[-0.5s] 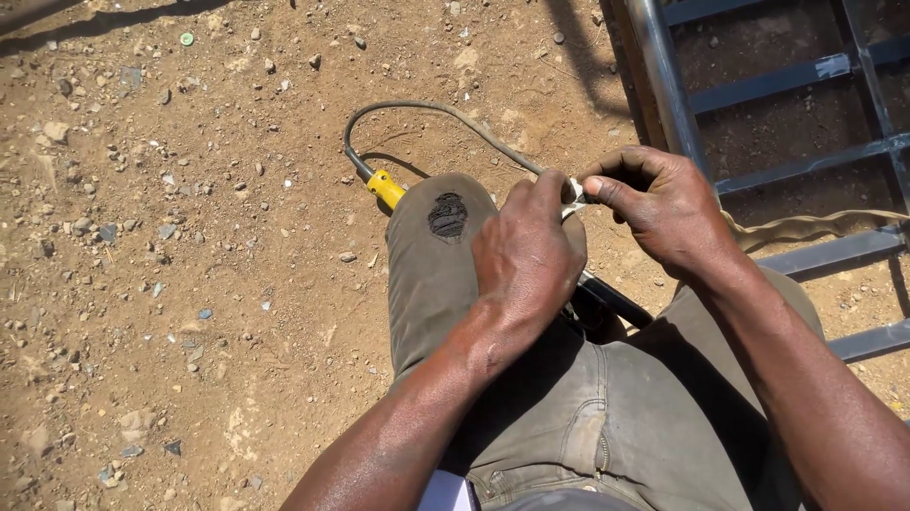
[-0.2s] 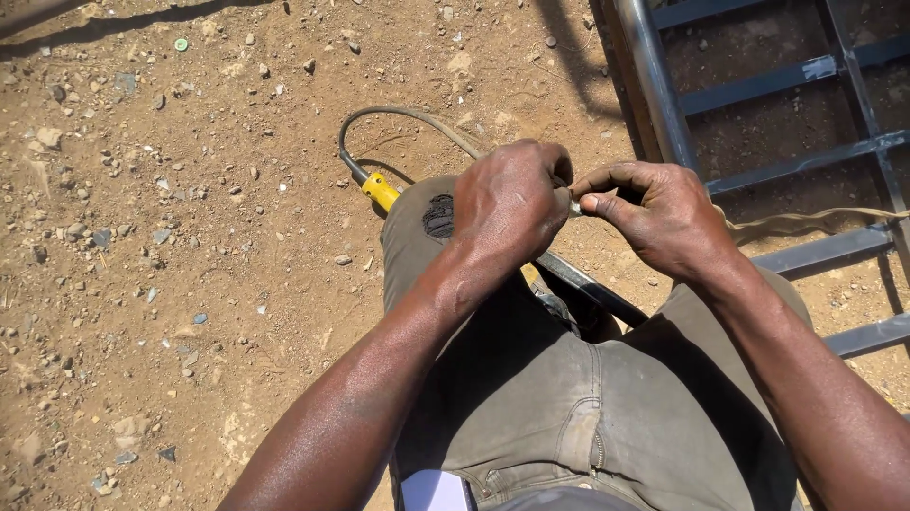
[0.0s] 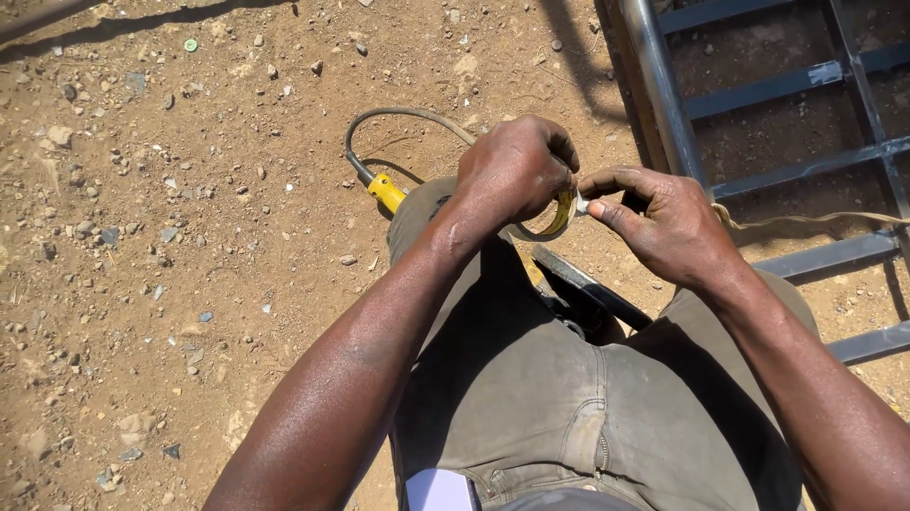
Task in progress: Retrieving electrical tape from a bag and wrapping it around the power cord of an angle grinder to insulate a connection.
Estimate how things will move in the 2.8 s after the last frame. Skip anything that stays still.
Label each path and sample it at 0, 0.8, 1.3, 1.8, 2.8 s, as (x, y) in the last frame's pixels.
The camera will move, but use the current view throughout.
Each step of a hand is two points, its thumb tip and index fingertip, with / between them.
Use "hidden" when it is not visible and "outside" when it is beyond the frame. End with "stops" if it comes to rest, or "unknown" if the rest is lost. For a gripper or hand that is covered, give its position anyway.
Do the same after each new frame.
roll of tape with yellow core: (549, 217) (544, 193) (545, 168) (555, 167) (560, 222)
angle grinder power cord: (583, 206) (583, 196) (588, 198) (592, 205) (562, 248)
left hand: (558, 180)/(572, 162) (569, 156)/(570, 149) (557, 128)/(559, 145) (580, 131)/(579, 133) (602, 221)/(593, 226)
right hand: (584, 202)/(576, 182) (576, 197)/(586, 186) (572, 211)/(581, 190) (570, 210)/(600, 178) (580, 247)/(564, 234)

